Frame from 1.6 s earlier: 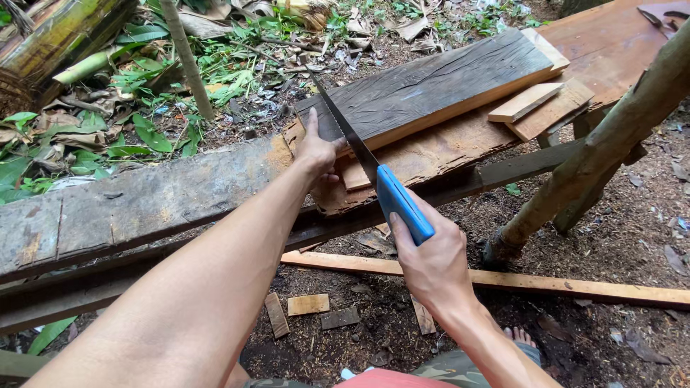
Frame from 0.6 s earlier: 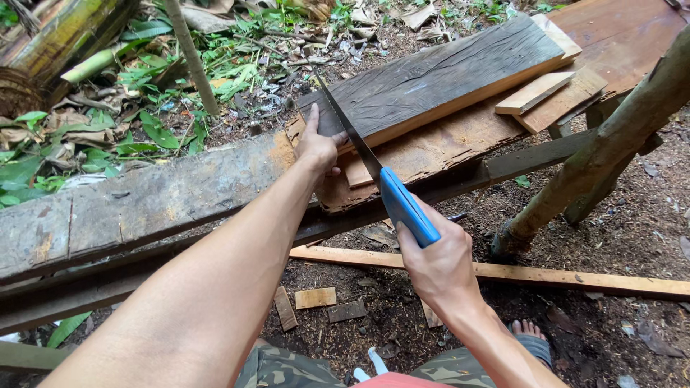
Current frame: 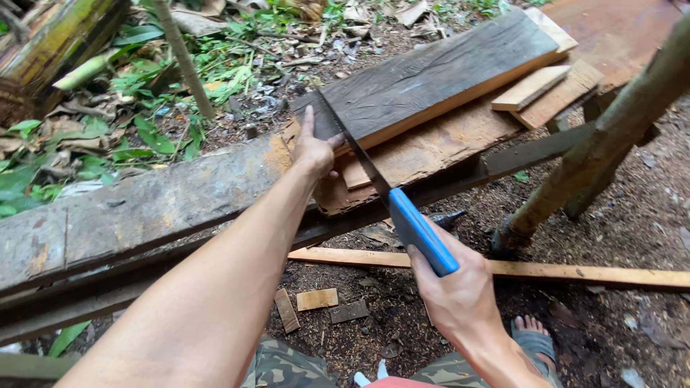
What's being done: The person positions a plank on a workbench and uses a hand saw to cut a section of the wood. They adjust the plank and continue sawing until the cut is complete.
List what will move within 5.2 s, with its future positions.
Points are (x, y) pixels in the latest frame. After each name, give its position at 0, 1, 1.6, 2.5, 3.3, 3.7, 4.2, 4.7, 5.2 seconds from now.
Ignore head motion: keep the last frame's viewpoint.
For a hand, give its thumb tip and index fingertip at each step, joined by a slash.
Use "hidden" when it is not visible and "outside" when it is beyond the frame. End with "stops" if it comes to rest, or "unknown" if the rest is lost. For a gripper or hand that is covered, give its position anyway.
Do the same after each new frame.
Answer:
hand saw with blue handle: (388, 194) (389, 185) (380, 176) (377, 175) (380, 172) (378, 174) (382, 174) (380, 174) (384, 182)
right hand: (413, 247)/(418, 215) (411, 240)/(417, 205) (399, 227)/(405, 194) (395, 224)/(404, 195) (399, 222)/(403, 189) (399, 223)/(402, 190) (402, 223)/(405, 190) (401, 225)/(403, 196) (404, 234)/(409, 201)

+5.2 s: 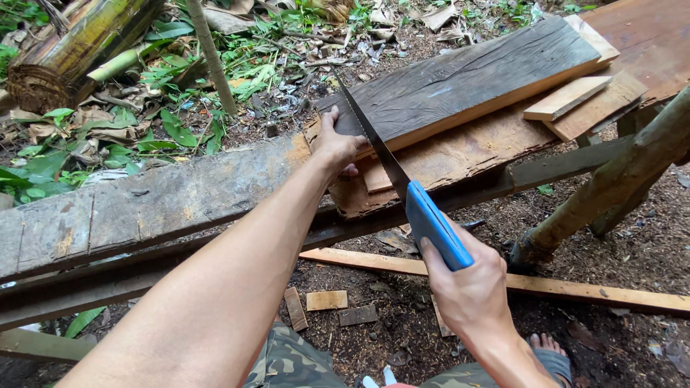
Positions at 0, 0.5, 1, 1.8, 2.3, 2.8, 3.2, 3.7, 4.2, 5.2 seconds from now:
hand saw with blue handle: (406, 186) (402, 183) (401, 171) (406, 175) (404, 182) (411, 193) (394, 169) (397, 176) (404, 179) (400, 172)
right hand: (426, 241)/(433, 207) (425, 237)/(430, 202) (421, 224)/(428, 189) (424, 230)/(433, 196) (423, 234)/(427, 199) (430, 250)/(436, 213) (415, 220)/(413, 186) (416, 229)/(418, 195) (425, 231)/(423, 199) (417, 227)/(427, 192)

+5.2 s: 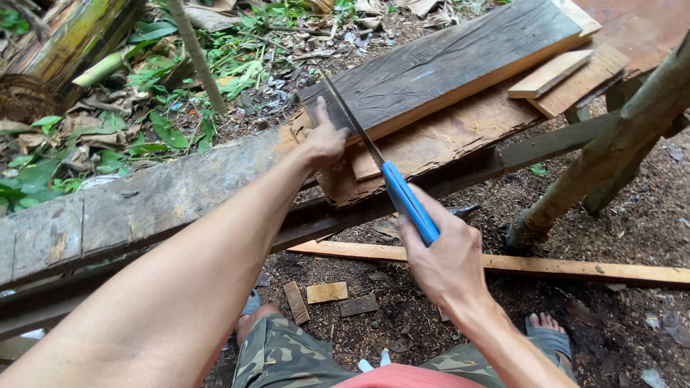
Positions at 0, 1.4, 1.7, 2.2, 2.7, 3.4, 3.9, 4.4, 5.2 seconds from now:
hand saw with blue handle: (384, 167) (360, 137) (354, 120) (345, 112) (354, 129) (353, 113) (351, 113) (339, 109) (377, 123)
dark weathered wooden plank: (444, 66) (429, 67) (430, 70) (423, 68) (422, 69) (433, 70) (424, 61) (415, 63) (408, 64)
left hand: (342, 131)/(311, 98) (333, 124)/(287, 98) (341, 126)/(288, 94) (331, 121)/(295, 88) (326, 105)/(309, 91) (334, 103)/(315, 87) (326, 103)/(311, 90) (325, 103)/(305, 88) (320, 100)/(292, 69)
right hand: (404, 221)/(412, 185) (377, 181)/(378, 133) (370, 158)/(373, 110) (359, 140)/(363, 105) (374, 174)/(374, 157) (373, 155)/(379, 173) (372, 162)/(379, 178) (357, 149)/(354, 142) (394, 172)/(401, 147)

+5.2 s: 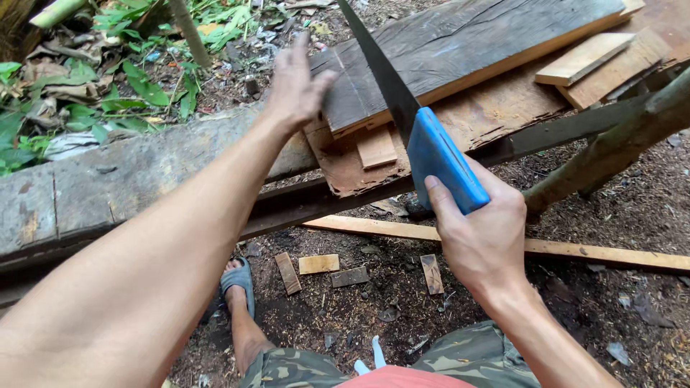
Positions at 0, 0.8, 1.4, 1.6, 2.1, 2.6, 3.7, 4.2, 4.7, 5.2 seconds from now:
hand saw with blue handle: (414, 119) (405, 155) (407, 159) (382, 127) (396, 138) (396, 157) (402, 163) (404, 168) stops
dark weathered wooden plank: (464, 51) (470, 52) (473, 46) (478, 45) (471, 44) (466, 48) (473, 39) (472, 48) (473, 56) (477, 62)
left hand: (335, 71)/(302, 28) (356, 128)/(325, 56) (357, 125)/(325, 72) (353, 132)/(322, 77) (358, 123)/(323, 79) (356, 129)/(325, 73) (359, 112)/(325, 90) (360, 126)/(318, 92) (353, 133)/(327, 92) (359, 139)/(332, 89)
right hand: (430, 179)/(438, 148) (424, 215)/(431, 174) (428, 215)/(435, 177) (403, 184)/(405, 155) (414, 191)/(421, 153) (413, 204)/(418, 160) (422, 221)/(430, 179) (421, 219)/(430, 178) (421, 224)/(427, 183) (420, 227)/(428, 187)

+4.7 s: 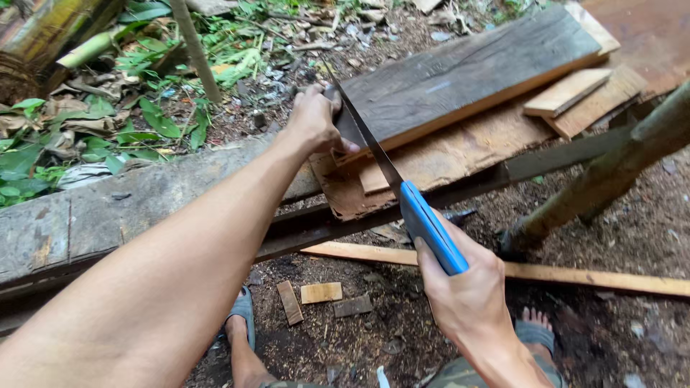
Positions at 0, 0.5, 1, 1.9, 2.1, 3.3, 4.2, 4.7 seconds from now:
hand saw with blue handle: (400, 185) (400, 186) (402, 194) (402, 190) (397, 170) (391, 156) (387, 154) (396, 174)
dark weathered wooden plank: (461, 82) (466, 86) (461, 86) (463, 71) (461, 59) (471, 77) (467, 76) (459, 65)
left hand: (354, 153)/(329, 115) (360, 158)/(334, 112) (324, 67)/(333, 89) (360, 137)/(328, 114) (359, 88)/(334, 90) (368, 144)/(327, 101) (357, 155)/(322, 118) (351, 143)/(322, 111)
right hand: (418, 236)/(423, 197) (418, 239)/(425, 201) (423, 251)/(431, 215) (423, 244)/(431, 205) (417, 222)/(426, 180) (412, 209)/(412, 181) (408, 206)/(404, 194) (414, 224)/(420, 188)

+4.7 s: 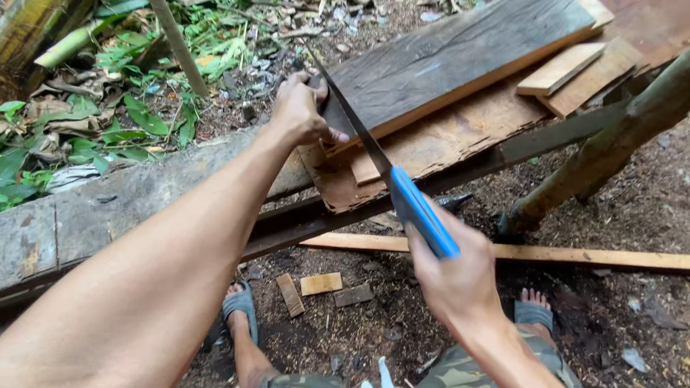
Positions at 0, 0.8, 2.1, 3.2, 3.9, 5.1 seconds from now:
hand saw with blue handle: (390, 172) (391, 182) (373, 140) (403, 190) (394, 184) (364, 124)
dark weathered wooden plank: (453, 63) (448, 66) (457, 67) (459, 75) (454, 79) (454, 71)
left hand: (346, 143)/(316, 111) (360, 107)/(321, 105) (351, 151)/(325, 111) (358, 150)/(329, 116) (357, 151)/(327, 116) (349, 145)/(320, 127)
right hand: (409, 223)/(415, 186) (412, 237)/(421, 201) (394, 192)/(390, 177) (425, 251)/(429, 220) (414, 233)/(420, 198) (382, 171)/(384, 148)

